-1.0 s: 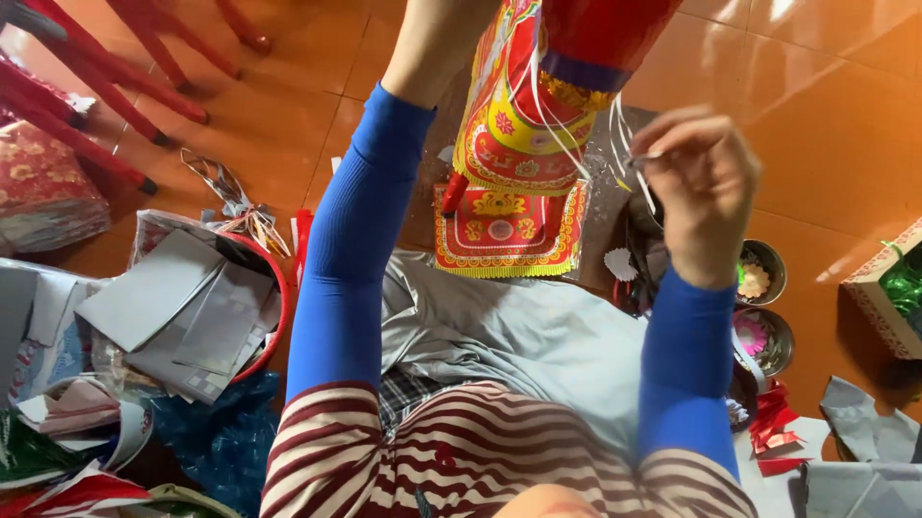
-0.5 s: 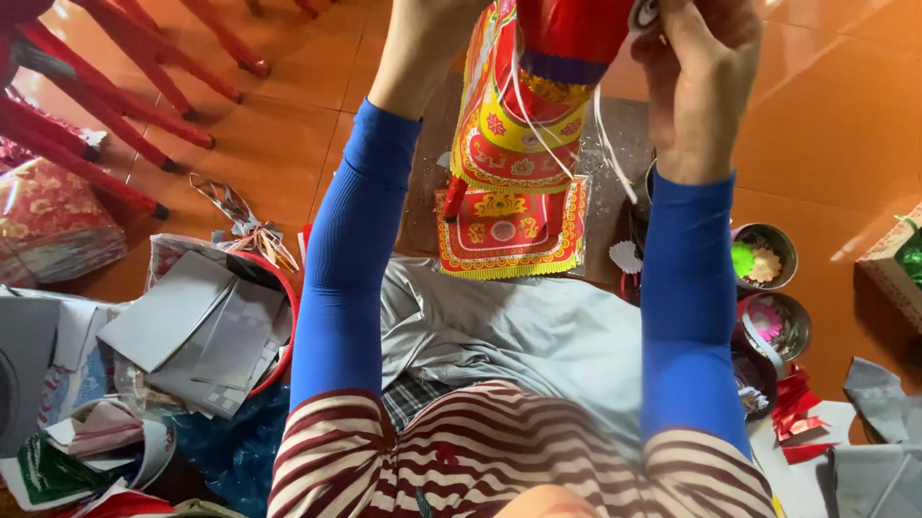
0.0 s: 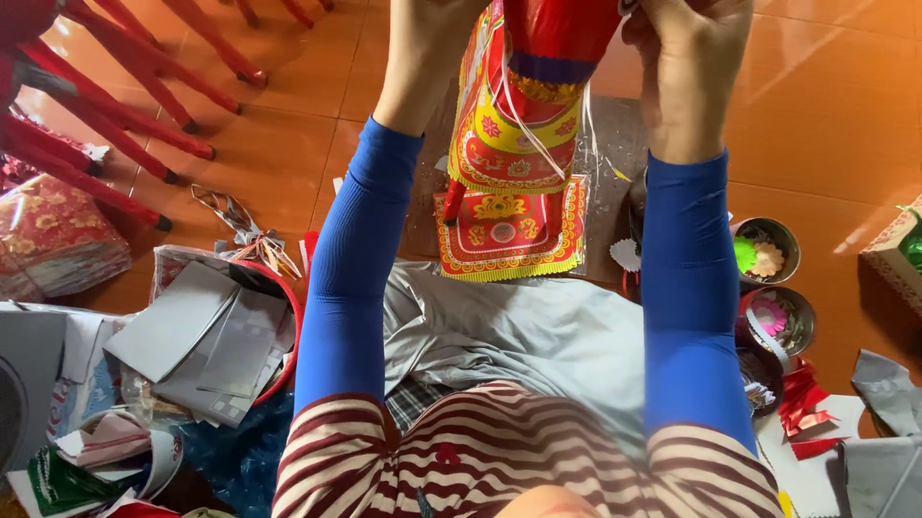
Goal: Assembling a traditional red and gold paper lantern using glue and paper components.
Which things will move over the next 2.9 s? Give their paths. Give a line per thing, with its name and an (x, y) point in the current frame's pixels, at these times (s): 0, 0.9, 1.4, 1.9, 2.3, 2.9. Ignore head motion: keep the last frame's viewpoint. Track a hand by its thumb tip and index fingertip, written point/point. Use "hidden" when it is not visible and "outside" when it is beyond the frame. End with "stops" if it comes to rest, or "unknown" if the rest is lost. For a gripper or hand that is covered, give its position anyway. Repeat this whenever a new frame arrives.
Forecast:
left hand: outside (488, 21)/outside unknown
right hand: outside outside outside/(639, 0) (647, 26)/outside (632, 35)/outside (641, 31)/outside

